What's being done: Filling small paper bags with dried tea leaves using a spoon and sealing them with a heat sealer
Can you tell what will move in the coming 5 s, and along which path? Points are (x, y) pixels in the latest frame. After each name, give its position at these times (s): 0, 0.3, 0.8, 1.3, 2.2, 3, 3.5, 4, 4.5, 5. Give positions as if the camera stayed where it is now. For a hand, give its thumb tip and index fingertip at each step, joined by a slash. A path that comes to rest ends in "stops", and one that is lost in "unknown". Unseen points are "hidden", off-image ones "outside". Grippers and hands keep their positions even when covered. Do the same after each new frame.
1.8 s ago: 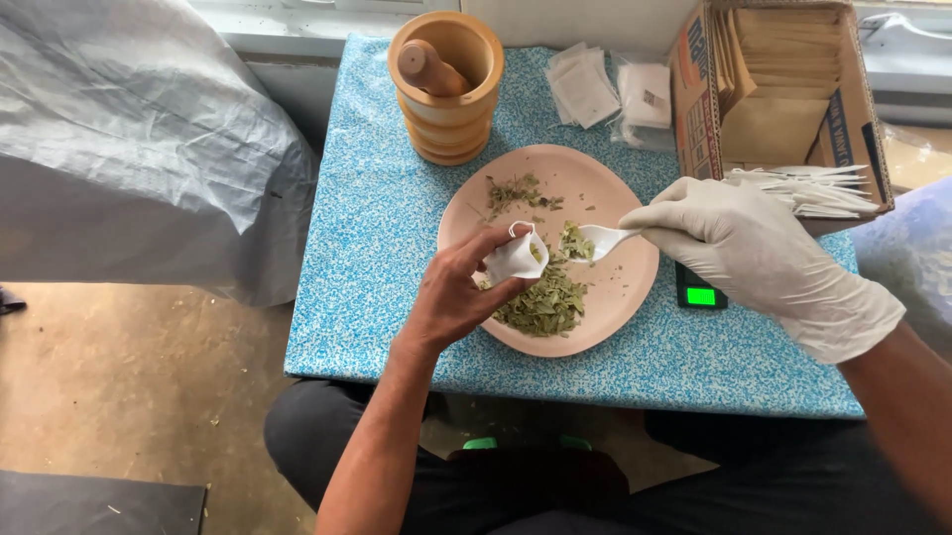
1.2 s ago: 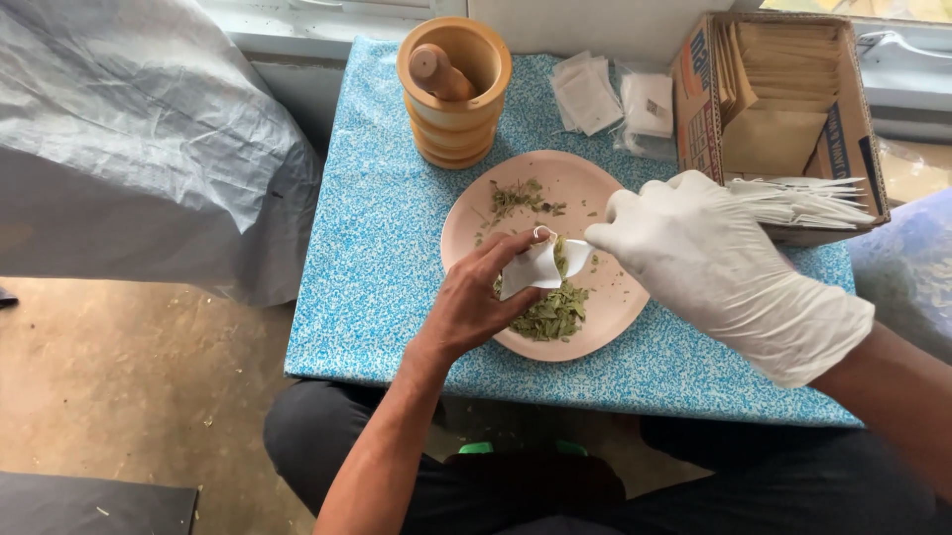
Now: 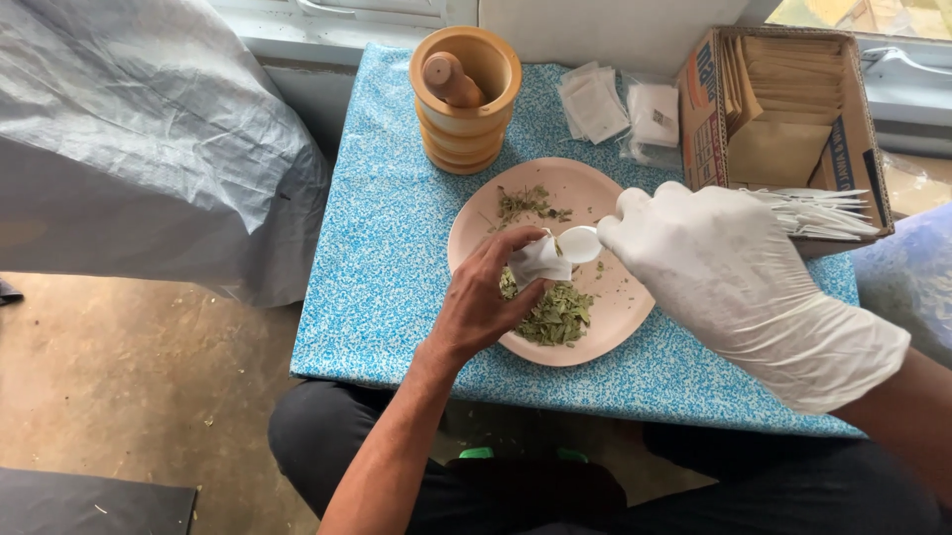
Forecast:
small white paper tea bag: (538, 260) (516, 239) (492, 224) (511, 226) (537, 250) (539, 256) (533, 244) (547, 250) (556, 264) (554, 260)
white plastic spoon: (598, 239) (631, 236) (615, 283) (621, 263) (646, 235) (584, 237) (624, 245) (603, 272) stops
left hand: (545, 286)/(538, 234) (525, 265)/(509, 214) (501, 243)/(494, 194) (526, 260)/(510, 203) (546, 280)/(538, 223) (550, 282)/(541, 224) (549, 273)/(528, 217) (557, 278)/(540, 223) (562, 289)/(556, 230) (560, 287)/(555, 230)
right hand: (661, 221)/(651, 249) (656, 230)/(642, 222) (628, 273)/(633, 279) (637, 262)/(622, 258) (669, 239)/(645, 226) (631, 205)/(630, 241) (643, 250)/(638, 239) (617, 266)/(604, 244) (598, 233)/(550, 223) (601, 241)/(565, 246)

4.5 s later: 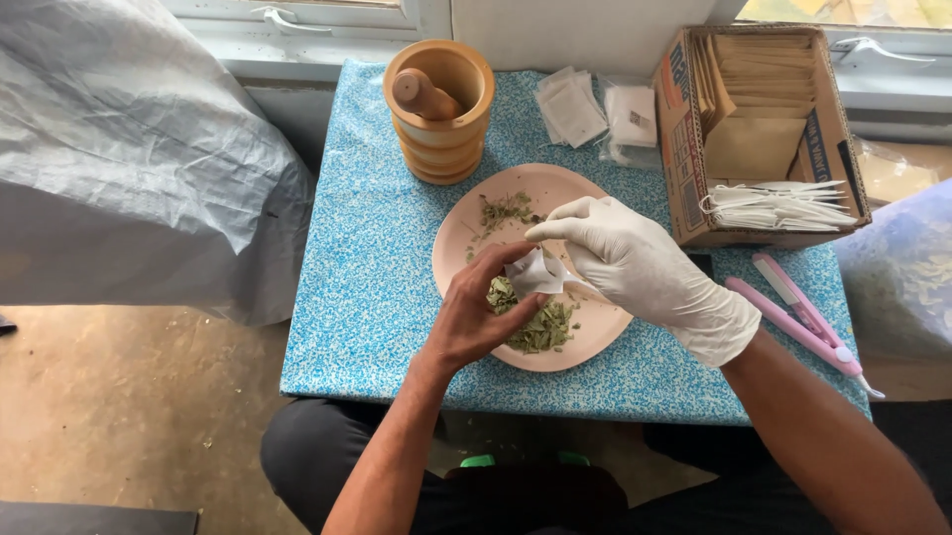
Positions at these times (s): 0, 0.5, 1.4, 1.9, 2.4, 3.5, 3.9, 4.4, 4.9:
small white paper tea bag: (535, 273) (533, 270) (548, 251) (536, 247) (532, 247) (540, 262) (536, 260) (544, 251) (554, 270)
left hand: (544, 298)/(535, 240) (542, 296)/(534, 240) (530, 276)/(530, 247) (522, 264)/(526, 241) (521, 267)/(512, 259) (523, 265)/(519, 259) (509, 258)/(516, 247) (514, 267)/(518, 244) (519, 271)/(523, 253)
right hand: (574, 241)/(527, 233) (576, 250)/(542, 256) (573, 240)/(564, 227) (549, 250)/(544, 248) (545, 254)/(541, 250) (535, 263)/(524, 253) (529, 262)/(522, 255) (561, 259)/(564, 232) (553, 297)/(563, 273)

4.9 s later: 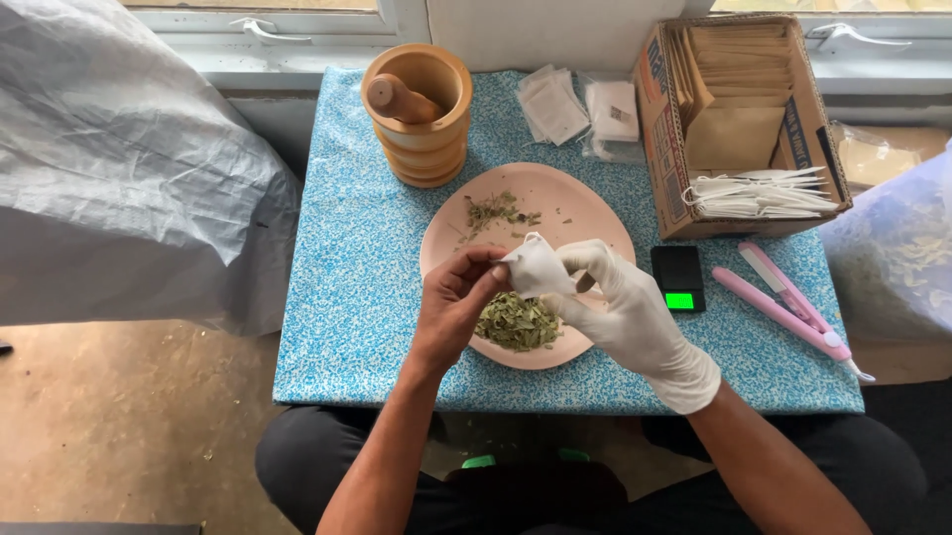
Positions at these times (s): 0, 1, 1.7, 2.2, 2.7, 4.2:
small white paper tea bag: (537, 267) (489, 303) (503, 260) (478, 254) (459, 254) (483, 262)
white plastic spoon: (555, 274) (555, 274) (555, 274) (555, 274) (558, 282) (587, 238)
left hand: (504, 269)/(507, 252) (494, 292)/(510, 266) (485, 264)/(496, 255) (473, 257)/(473, 248) (452, 248)/(453, 238) (489, 285)/(479, 256)
right hand: (537, 294)/(546, 269) (494, 296)/(491, 243) (527, 248)/(520, 246) (565, 267)/(558, 245) (565, 296)/(577, 277) (612, 239)/(598, 225)

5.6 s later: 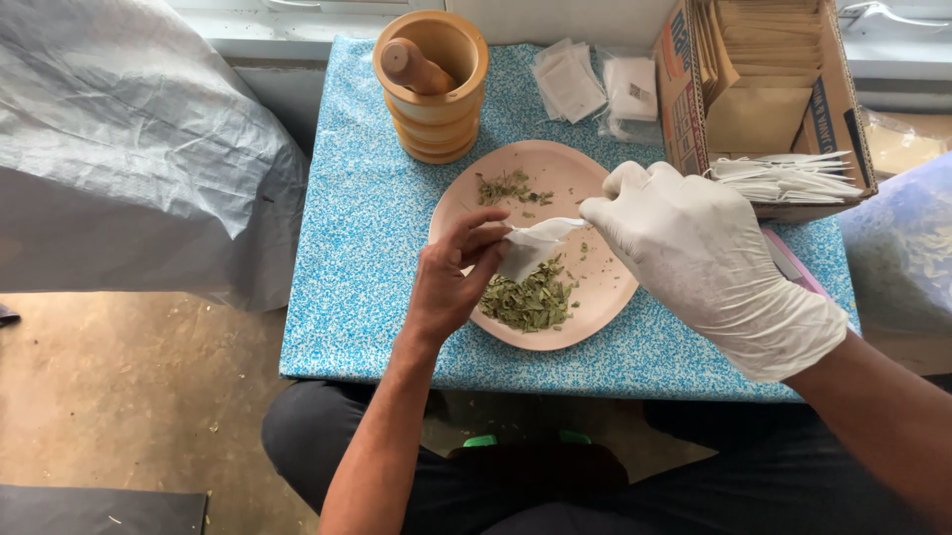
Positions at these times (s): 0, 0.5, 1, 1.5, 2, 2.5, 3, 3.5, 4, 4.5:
small white paper tea bag: (524, 253) (504, 228) (539, 235) (560, 245) (671, 249) (704, 238) (696, 247) stops
white plastic spoon: (574, 224) (597, 245) (598, 251) (631, 250) (671, 249) stops
left hand: (508, 251)/(505, 212) (479, 222)/(481, 208) (522, 240)/(519, 234) (527, 245)/(526, 236) (658, 246)/(639, 215) (695, 226)/(684, 224) (682, 226)/(671, 214) (676, 221)/(677, 195) (530, 227)/(536, 211) (413, 205)/(417, 198)
right hand: (630, 194)/(622, 219) (600, 251)/(600, 238) (560, 259)/(559, 218) (600, 251)/(588, 227) (703, 237)/(685, 225) (865, 198)/(845, 183) (853, 209)/(838, 196) (827, 259)/(806, 278) (778, 270)/(832, 329) (760, 267)/(749, 301)

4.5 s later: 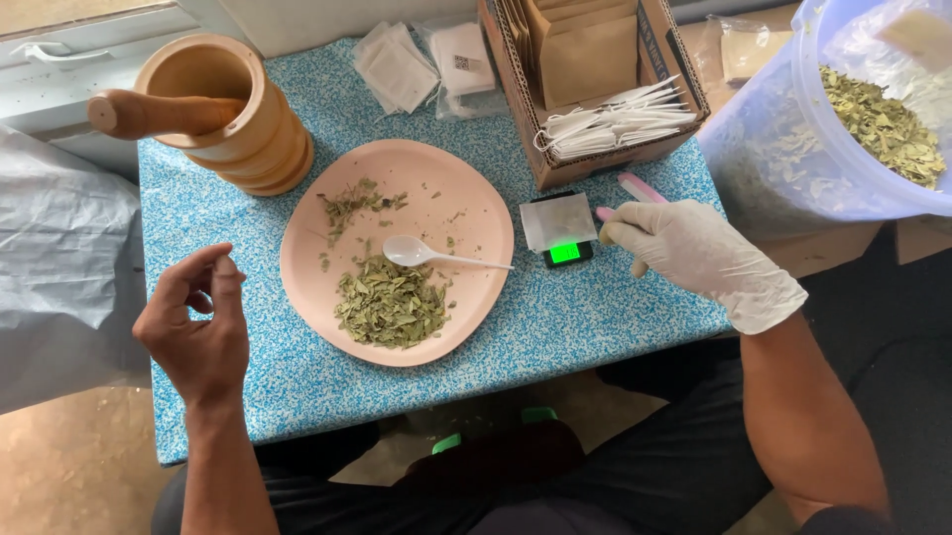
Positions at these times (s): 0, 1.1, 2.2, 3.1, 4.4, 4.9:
small white paper tea bag: (558, 221) (558, 221) (538, 219) (367, 297) (342, 307) (255, 279)
left hand: (222, 257)/(223, 248) (197, 264)/(196, 254) (167, 274)/(166, 263) (359, 311)/(364, 289) (378, 326)/(361, 268) (282, 285)/(272, 249)
right hand: (607, 224)/(610, 259) (612, 198)/(612, 210) (536, 242)/(546, 232) (394, 281)/(396, 269) (372, 303)/(354, 301) (456, 261)/(462, 233)

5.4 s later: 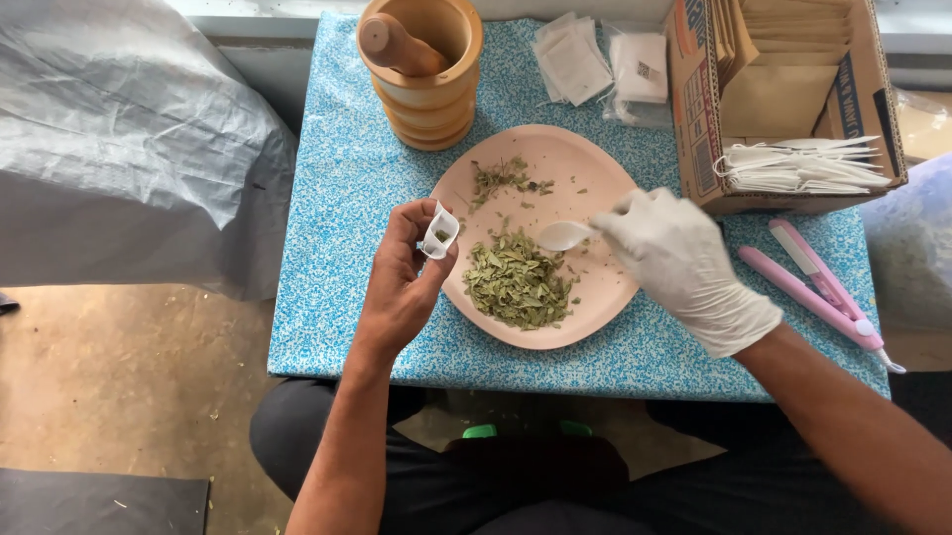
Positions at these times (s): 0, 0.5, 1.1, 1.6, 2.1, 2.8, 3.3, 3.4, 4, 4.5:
small white paper tea bag: (439, 233) (449, 240) (477, 262) (483, 272) (502, 266) (486, 240) (564, 287) (576, 288) (726, 235) (726, 236)
white plastic spoon: (592, 230) (580, 250) (602, 231) (558, 255) (526, 255) (595, 248) (663, 263) stops
left hand: (450, 246)/(443, 214) (467, 256)/(456, 219) (504, 279)/(490, 241) (502, 295)/(496, 243) (516, 297)/(502, 243) (505, 276)/(475, 220) (572, 323)/(553, 263) (586, 332)/(564, 262) (492, 269)/(442, 180) (487, 268)/(451, 189)
right hand: (598, 228)/(602, 228) (591, 248)/(594, 248) (621, 234)/(599, 218) (577, 249)/(562, 239) (590, 201)/(591, 250) (606, 249)/(603, 242) (560, 316)/(573, 269) (582, 300)/(583, 278) (743, 240)/(743, 220) (743, 240)/(750, 220)

